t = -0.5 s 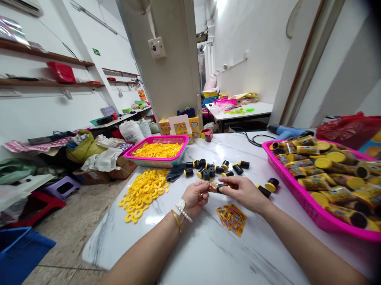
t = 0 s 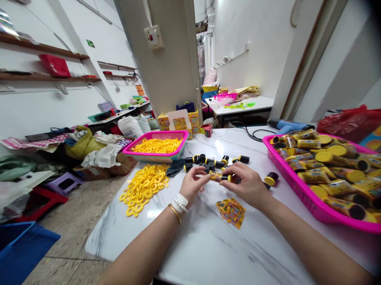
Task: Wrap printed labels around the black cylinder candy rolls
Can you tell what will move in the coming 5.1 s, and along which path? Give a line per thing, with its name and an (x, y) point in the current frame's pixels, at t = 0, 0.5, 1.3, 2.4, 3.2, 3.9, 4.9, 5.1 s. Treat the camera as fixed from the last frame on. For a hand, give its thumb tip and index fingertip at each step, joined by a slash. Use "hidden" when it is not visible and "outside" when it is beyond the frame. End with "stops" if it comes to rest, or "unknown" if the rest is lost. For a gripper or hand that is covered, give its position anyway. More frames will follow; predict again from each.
black candy roll with yellow cap: (224, 178) (212, 185) (213, 181) (214, 191) (218, 190) outside hidden hidden
yellow printed label: (215, 177) (209, 185) (209, 181) (211, 189) (220, 187) outside hidden hidden
black candy roll with yellow cap: (263, 185) (263, 185) (263, 185) (263, 185) (263, 185) (263, 185) (259, 205) (261, 210)
left hand: (213, 176)/(208, 170) (218, 186)/(217, 181) (214, 178)/(218, 179) (213, 179)/(217, 189) (213, 176)/(216, 189) (254, 231)/(254, 231) (231, 208)/(230, 204) (230, 202)/(231, 201)
right hand: (221, 180)/(222, 177) (219, 186)/(215, 181) (218, 185)/(217, 177) (216, 192)/(215, 187) (216, 187)/(214, 184) outside (260, 208)/(267, 202) (262, 214)/(269, 208)

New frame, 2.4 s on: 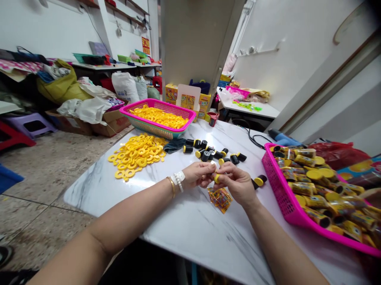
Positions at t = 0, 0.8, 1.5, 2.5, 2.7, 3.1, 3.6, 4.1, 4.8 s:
black candy roll with yellow cap: (215, 177) (219, 177) outside hidden hidden hidden hidden hidden hidden
yellow printed label: (214, 174) (221, 175) outside hidden hidden hidden hidden hidden hidden
black candy roll with yellow cap: hidden hidden (244, 177) (244, 177) (244, 177) (244, 177) (244, 177) (244, 177) (234, 176)
yellow printed label: hidden hidden hidden hidden (220, 195) (221, 174) (223, 171) (227, 174) (220, 171)
black candy roll with yellow cap: (254, 184) (254, 184) (254, 184) (246, 198) (249, 203) (246, 176) stops
left hand: (219, 166)/(217, 175) (218, 163)/(215, 176) (252, 220)/(243, 219) (221, 195)/(220, 192) (221, 190)/(222, 189) (214, 184)/(219, 187) (225, 171)/(219, 164) (223, 167)/(219, 175) (225, 170)/(215, 172)
right hand: (219, 178)/(219, 173) (218, 174)/(217, 170) outside (248, 201)/(255, 198) (251, 206)/(259, 203) (222, 171)/(218, 172) (227, 174)/(222, 182) (233, 170)/(225, 179) (232, 179)/(230, 174)

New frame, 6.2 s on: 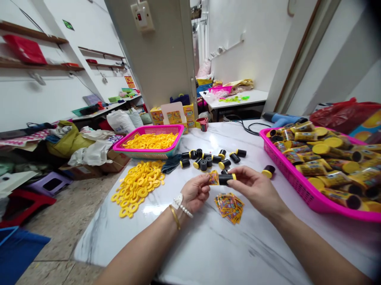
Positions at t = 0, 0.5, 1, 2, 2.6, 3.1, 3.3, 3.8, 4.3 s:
black candy roll with yellow cap: (226, 180) (226, 178) (225, 180) (219, 186) (219, 181) (222, 190) stops
yellow printed label: (214, 178) (214, 179) (214, 179) (216, 186) (216, 180) (221, 192) stops
left hand: (210, 176)/(209, 176) (212, 176)/(211, 177) (210, 176)/(209, 177) (224, 187)/(223, 182) (225, 188)/(222, 178) (218, 181)/(220, 193) (217, 184)/(223, 188) (216, 176)/(220, 191) (218, 181)/(221, 192)
right hand: (228, 180)/(229, 173) (227, 179)/(230, 174) (227, 184)/(229, 178) (220, 190)/(213, 178) (223, 187)/(222, 179) (224, 194)/(220, 183) (227, 197)/(227, 188) (225, 198)/(223, 190) (227, 194)/(226, 189)

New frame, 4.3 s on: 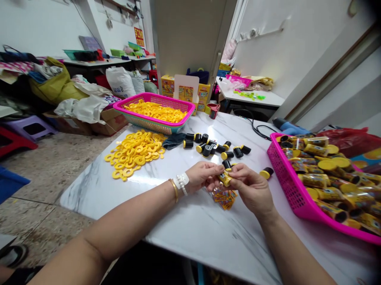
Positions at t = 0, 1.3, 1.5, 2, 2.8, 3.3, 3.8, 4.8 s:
black candy roll with yellow cap: (267, 173) (267, 173) (267, 173) (267, 173) (267, 173) (253, 170) (235, 164) (231, 171)
yellow printed label: hidden (229, 179) (228, 165) (231, 170) (224, 169) (223, 169) (219, 166) (217, 167)
left hand: (229, 167)/(224, 178) (226, 175)/(229, 174) (226, 169)/(221, 158) (225, 163)/(221, 172) (226, 169)/(222, 171) (222, 167)/(220, 169) (216, 164)/(217, 164) (214, 163)/(215, 163)
right hand: (230, 182)/(232, 177) (235, 184)/(231, 186) (228, 165)/(227, 171) (236, 167)/(230, 175) (229, 170)/(226, 181) (262, 172)/(265, 171) (237, 169)/(236, 159) (234, 176)/(233, 168)

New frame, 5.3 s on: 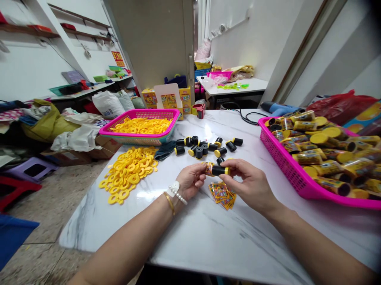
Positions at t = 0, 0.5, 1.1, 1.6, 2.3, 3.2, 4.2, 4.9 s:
black candy roll with yellow cap: (219, 170) (221, 168) (218, 172) (223, 170) (212, 174) (212, 174) (212, 187) outside
yellow printed label: (209, 169) (209, 167) (210, 169) (212, 168) (209, 173) (209, 170) (214, 183) outside
left hand: (206, 165)/(208, 167) (206, 164)/(207, 165) (208, 166)/(209, 168) (209, 165)/(210, 167) (219, 180)/(215, 172) (217, 173)/(218, 173) (215, 166)/(211, 189) (225, 170)/(222, 179)
right hand: (223, 175)/(221, 167) (223, 170)/(223, 164) (219, 174)/(220, 168) (222, 177)/(223, 168) (219, 179)/(214, 165) (217, 180)/(219, 168) (218, 184)/(220, 182) outside

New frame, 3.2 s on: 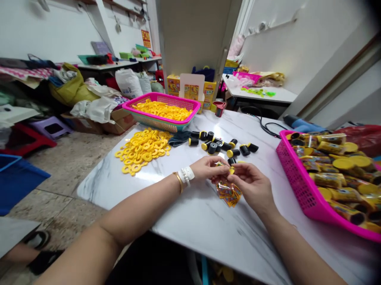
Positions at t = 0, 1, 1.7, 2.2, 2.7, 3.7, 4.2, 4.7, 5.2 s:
black candy roll with yellow cap: (227, 169) (226, 180) outside hidden hidden hidden hidden hidden hidden
yellow printed label: (222, 166) (225, 179) outside hidden hidden hidden hidden hidden hidden
yellow printed label: hidden hidden hidden (221, 182) (226, 170) (233, 171) (237, 170) (234, 169) (234, 171)
left hand: (231, 169)/(230, 171) (230, 164)/(220, 184) (238, 170)/(231, 177) (223, 163)/(220, 169) (232, 169)/(224, 175) (233, 173)/(226, 175) (229, 161)/(225, 170) (232, 171)/(232, 170) (235, 175)/(233, 175)
right hand: (229, 177)/(232, 167) (229, 180)/(231, 179) outside (229, 186)/(225, 182) (234, 172)/(231, 166) (238, 172)/(236, 175) (245, 166)/(239, 177) (242, 168)/(239, 179) (240, 170)/(238, 181)

